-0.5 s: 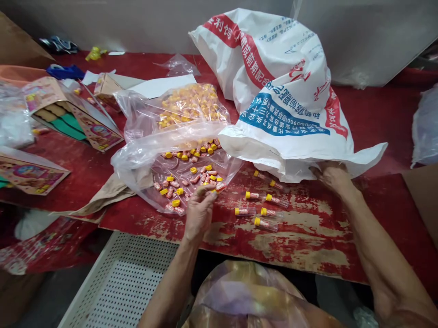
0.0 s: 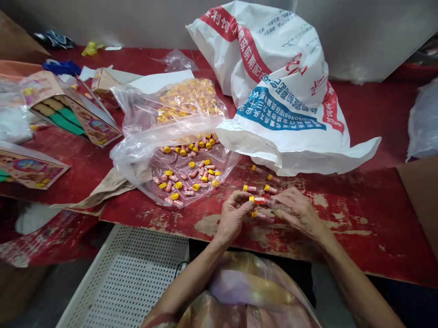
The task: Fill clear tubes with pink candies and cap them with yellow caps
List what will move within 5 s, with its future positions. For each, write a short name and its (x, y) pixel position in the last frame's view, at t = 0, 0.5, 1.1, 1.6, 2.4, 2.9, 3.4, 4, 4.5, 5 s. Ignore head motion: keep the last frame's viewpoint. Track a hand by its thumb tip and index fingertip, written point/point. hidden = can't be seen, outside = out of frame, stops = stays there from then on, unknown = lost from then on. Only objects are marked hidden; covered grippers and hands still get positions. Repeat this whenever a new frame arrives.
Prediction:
pink candy with yellow cap: (257, 199) (259, 213) (283, 223) (280, 212) (275, 199) stops
clear plastic tube: (272, 203) (271, 216) (291, 225) (287, 214) (282, 203) stops
pink candy with yellow cap: hidden hidden hidden hidden hidden (215, 184) (232, 193) (261, 204) (273, 212) (281, 203)
clear plastic tube: hidden hidden hidden hidden hidden hidden hidden (278, 208) (285, 216) (291, 208)
left hand: (253, 201)/(250, 197) (258, 210)/(256, 206) (268, 223)/(276, 214) (222, 190)/(226, 182) (174, 155)/(174, 151) (214, 189)/(212, 185) (230, 198)/(227, 192) (259, 207)/(257, 201) (268, 217)/(279, 211) (239, 193)/(247, 189)
right hand: (278, 208)/(272, 199) (269, 216)/(270, 207) (286, 223)/(286, 220) (289, 213)/(289, 210) (296, 155)/(295, 156) unknown

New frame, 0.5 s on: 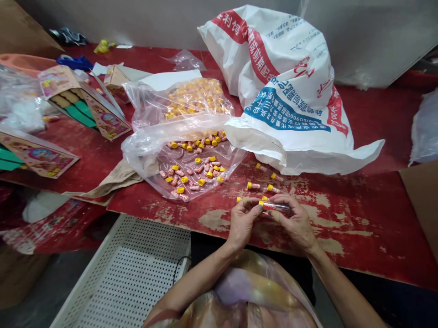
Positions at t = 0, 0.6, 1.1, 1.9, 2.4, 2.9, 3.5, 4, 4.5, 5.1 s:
pink candy with yellow cap: (266, 204) (288, 215) (284, 207) (279, 195) stops
clear plastic tube: (277, 207) (296, 218) (291, 209) (285, 199) stops
pink candy with yellow cap: hidden hidden hidden hidden (221, 179) (237, 189) (265, 200) (278, 207) (285, 200) (292, 193)
clear plastic tube: hidden hidden hidden hidden hidden hidden (282, 203) (289, 212) (294, 205) (299, 198)
left hand: (262, 205)/(260, 201) (272, 217)/(280, 209) (227, 185)/(232, 177) (181, 151)/(181, 147) (221, 184)/(218, 180) (235, 193)/(232, 187) (263, 202)/(261, 197) (272, 212)/(282, 207) (244, 188)/(252, 185) (187, 144)/(184, 146)
right hand: (273, 211)/(274, 203) (289, 219)/(289, 216) (292, 211)/(291, 208) (299, 155)/(299, 156) unknown

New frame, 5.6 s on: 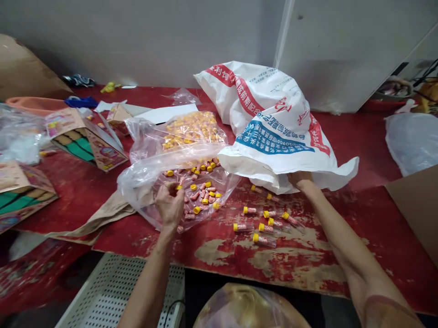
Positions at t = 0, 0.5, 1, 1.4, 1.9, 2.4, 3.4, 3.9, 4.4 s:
pink candy with yellow cap: (179, 187) (234, 218) (239, 222) (266, 227) (287, 244) (305, 248) hidden hidden hidden
clear plastic tube: hidden hidden (294, 186) (279, 230) (294, 246) hidden hidden hidden hidden
yellow-capped candy tube: (240, 227) (240, 227) (240, 227) (240, 227) (240, 227) (241, 226) (232, 234) hidden hidden
left hand: (184, 187)/(180, 184) (233, 223)/(230, 218) (237, 225)/(234, 219) (264, 229)/(261, 224) (275, 250)/(284, 239) (234, 227)/(240, 217) (233, 237)/(234, 227) (232, 246)/(234, 241) (231, 245)/(234, 246)

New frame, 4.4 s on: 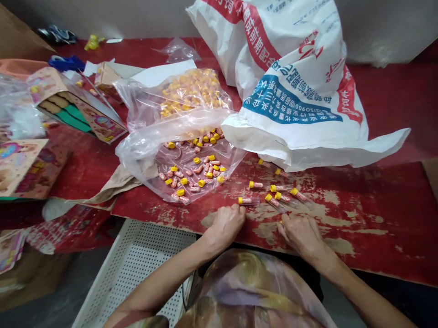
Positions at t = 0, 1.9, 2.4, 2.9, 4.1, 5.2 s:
yellow-capped candy tube: (273, 200) (276, 215) hidden hidden hidden hidden
bunch of yellow-capped candy tubes: hidden (232, 226) (236, 229) (213, 226) (160, 275) (175, 241)
left hand: (236, 216)/(239, 216) (236, 218)/(243, 205) (239, 220)/(242, 212) (211, 229)/(219, 210) (160, 266)/(158, 272) (177, 261)/(180, 260)
right hand: (282, 222)/(286, 225) (278, 217)/(277, 212) unknown

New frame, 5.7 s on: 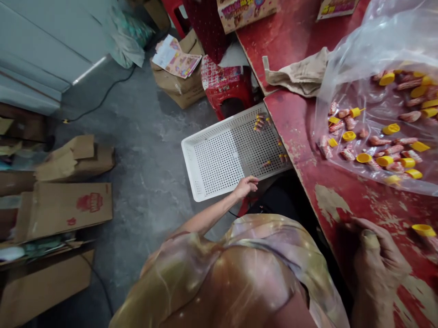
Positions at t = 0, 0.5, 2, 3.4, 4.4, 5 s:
left hand: (256, 188)/(258, 180) (254, 190)/(257, 184) (437, 245)/outside (435, 245)/(426, 238) outside/(432, 240) (435, 240)/(421, 237)

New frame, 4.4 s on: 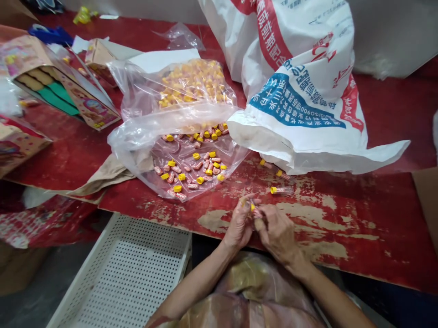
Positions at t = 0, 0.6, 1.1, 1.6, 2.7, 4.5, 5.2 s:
yellow-capped candy tube: (279, 190) (279, 197) (282, 203) (238, 211) hidden hidden hidden
yellow-capped candy tube: (283, 174) (283, 174) (283, 174) (283, 174) (272, 196) hidden hidden
bunch of yellow-capped candy tubes: (251, 207) (250, 218) (250, 213) (234, 225) (159, 254) (131, 256) (131, 256)
pair of yellow-capped candy tubes: hidden hidden hidden hidden hidden (224, 220) (190, 241)
left hand: (250, 202)/(252, 197) (246, 202)/(250, 199) (247, 198)/(250, 194) (243, 210)/(247, 207) (168, 248)/(166, 248) (222, 211)/(226, 210) (188, 233)/(192, 227)
right hand: (262, 217)/(261, 212) (280, 201)/(283, 200) (284, 203)/(287, 205) (247, 222)/(241, 208) (272, 200)/(273, 200) (265, 196)/(269, 197) (225, 224)/(215, 217)

